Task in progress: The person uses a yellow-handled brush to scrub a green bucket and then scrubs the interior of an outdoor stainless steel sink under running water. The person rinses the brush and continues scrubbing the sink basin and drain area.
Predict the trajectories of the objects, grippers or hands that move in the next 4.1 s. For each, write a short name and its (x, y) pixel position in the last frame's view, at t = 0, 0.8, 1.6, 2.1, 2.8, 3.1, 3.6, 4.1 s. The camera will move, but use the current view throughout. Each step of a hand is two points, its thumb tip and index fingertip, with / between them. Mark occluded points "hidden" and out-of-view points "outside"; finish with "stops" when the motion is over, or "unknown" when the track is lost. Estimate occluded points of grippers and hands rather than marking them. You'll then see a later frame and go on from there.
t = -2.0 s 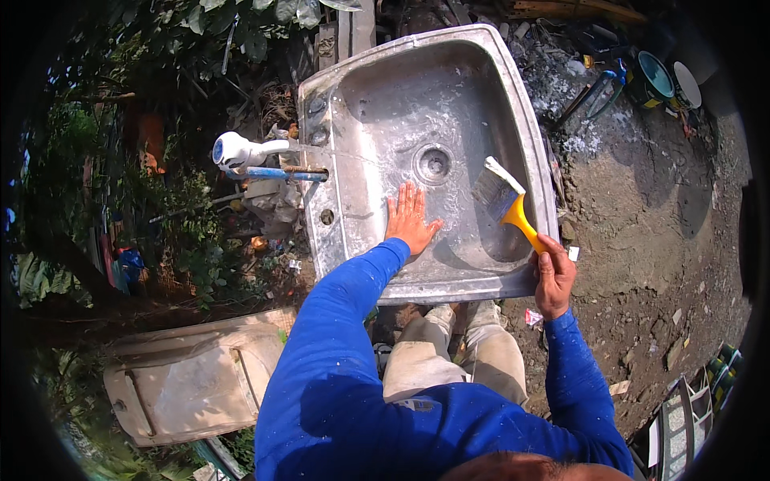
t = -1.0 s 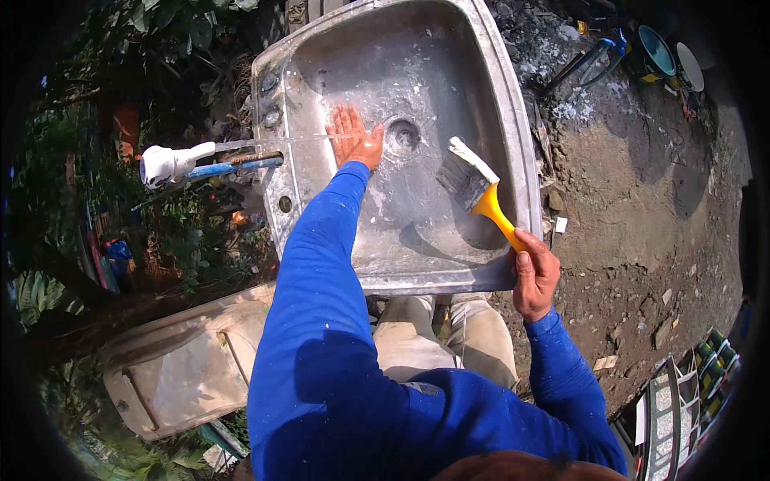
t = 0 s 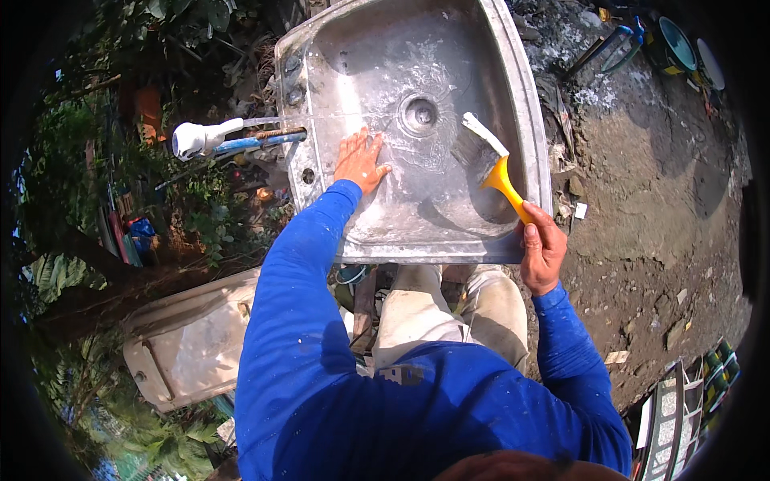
yellow-handled paintbrush: (496, 172) (506, 164) (409, 135) (387, 137) (377, 140) (378, 145) (371, 148) (361, 148)
left hand: (389, 166)/(377, 133) (422, 148)/(405, 117) (392, 135)/(402, 137) (380, 131)/(382, 130) (375, 140)/(370, 135) (374, 144)/(370, 136) (366, 148)/(365, 142) (362, 150)/(355, 140)
right hand: (528, 225)/(525, 203) (533, 214)/(531, 196) (411, 170)/(418, 153) (384, 172)/(389, 154) (385, 111)/(385, 116) (402, 107)/(395, 111) (391, 113)/(383, 117) (408, 101)/(371, 111)

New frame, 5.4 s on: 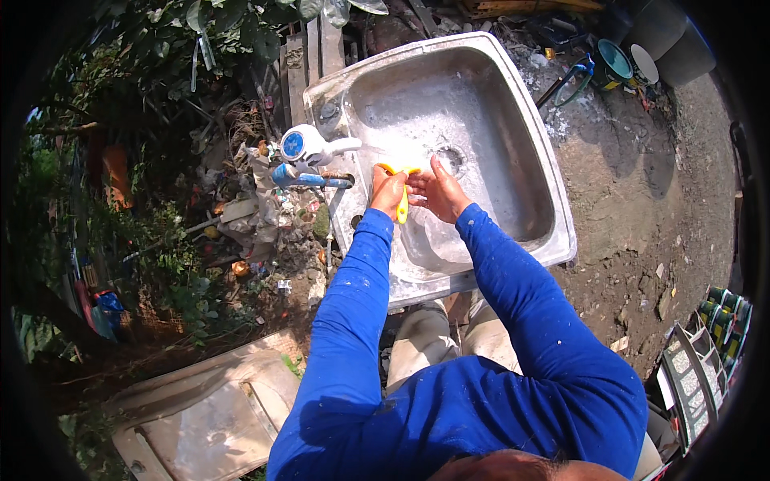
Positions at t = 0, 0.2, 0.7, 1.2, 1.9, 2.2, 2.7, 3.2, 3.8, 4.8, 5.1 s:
yellow-handled paintbrush: (398, 174) (411, 181) (408, 181) (411, 178) (417, 180) (420, 180) (421, 182) (423, 178) (423, 181) (420, 194) (425, 189)
left hand: (407, 174)/(400, 166) (420, 181)/(410, 171) (421, 189)/(415, 175) (418, 181)/(415, 173) (420, 173)/(425, 173) (426, 172)/(426, 169) (424, 179)/(435, 185) (414, 166)/(411, 165) (402, 164)/(415, 170) (413, 180)/(412, 180) (411, 171)/(410, 171)
right hand: (437, 155)/(407, 177) (430, 161)/(412, 169) (410, 161)/(406, 175) (424, 160)/(416, 171) (424, 162)/(418, 169) (432, 160)/(428, 165) (426, 166)/(424, 170) (428, 167)/(425, 169) (430, 169)/(425, 174) (429, 179)/(426, 181) (431, 177)/(429, 178)

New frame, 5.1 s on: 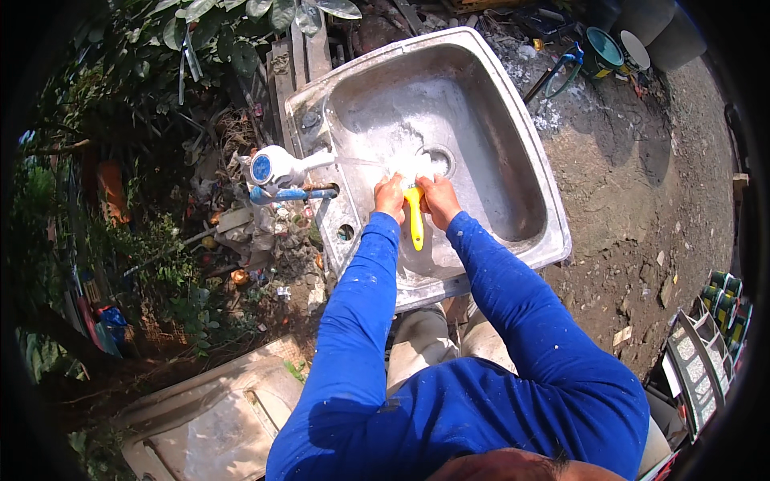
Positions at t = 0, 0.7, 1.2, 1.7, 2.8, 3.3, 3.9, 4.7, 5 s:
yellow-handled paintbrush: (413, 192) (429, 190) (414, 189) (419, 191) (401, 200) (411, 189) (406, 200) (404, 188) (411, 179)
left hand: (398, 175)/(398, 175) (416, 166)/(408, 171) (404, 167)/(404, 172) (388, 156)/(397, 161) (364, 160)/(394, 156) (377, 161)/(405, 154) (370, 165)/(399, 157) (378, 159)/(401, 153) (398, 162)/(409, 160)
right hand: (417, 180)/(416, 180) (416, 195)/(418, 197) (414, 200)/(418, 193) (408, 201)/(410, 204) (421, 217)/(419, 205) (427, 203)/(428, 196) (422, 214)/(421, 211) (418, 205)/(419, 199) (420, 193)/(423, 189)

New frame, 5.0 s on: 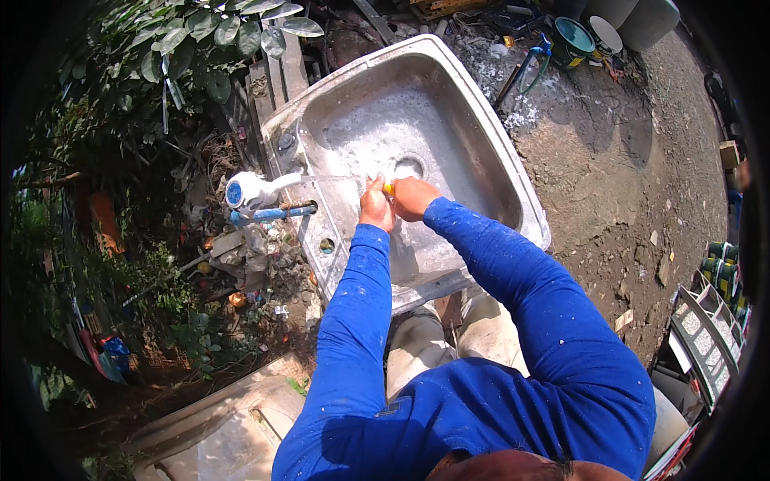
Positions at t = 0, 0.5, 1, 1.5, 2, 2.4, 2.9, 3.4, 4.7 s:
yellow-handled paintbrush: (387, 189) (391, 199) (393, 197) (399, 193) (402, 195) (397, 202) (395, 189) (396, 200) (390, 196)
left hand: (374, 174)/(385, 170) (366, 172)/(372, 172) (360, 171)/(369, 168) (370, 176)/(370, 172) (358, 166)/(373, 160) (347, 165)/(378, 161) (337, 175)/(357, 165) (362, 166)/(381, 169) (372, 176)/(372, 172)
right hand: (396, 202)/(400, 198) (392, 212)/(393, 210) (395, 200)/(391, 205) (399, 195)/(393, 202) (406, 207)/(405, 213) (410, 209)/(410, 217) (403, 198)/(403, 206) (405, 215)/(410, 218) (403, 210)/(408, 208)

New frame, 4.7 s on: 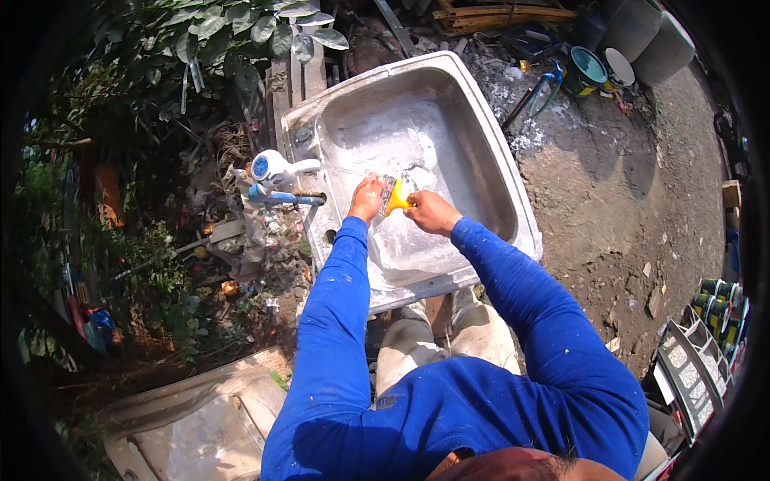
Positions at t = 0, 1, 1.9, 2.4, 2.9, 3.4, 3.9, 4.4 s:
left hand: (380, 178)/(380, 175) (382, 169)/(382, 172) (368, 174)/(366, 162) (377, 181)/(378, 169) (371, 174)/(372, 174) (365, 170)/(370, 171) (388, 192)/(382, 171) (368, 184)/(363, 172)
right hand: (406, 212)/(411, 211) (402, 211)/(407, 210) (412, 218)/(406, 211) (414, 209)/(410, 193) (405, 213)/(397, 196) (403, 217)/(393, 199) (403, 219)/(400, 193) (396, 219)/(392, 192)

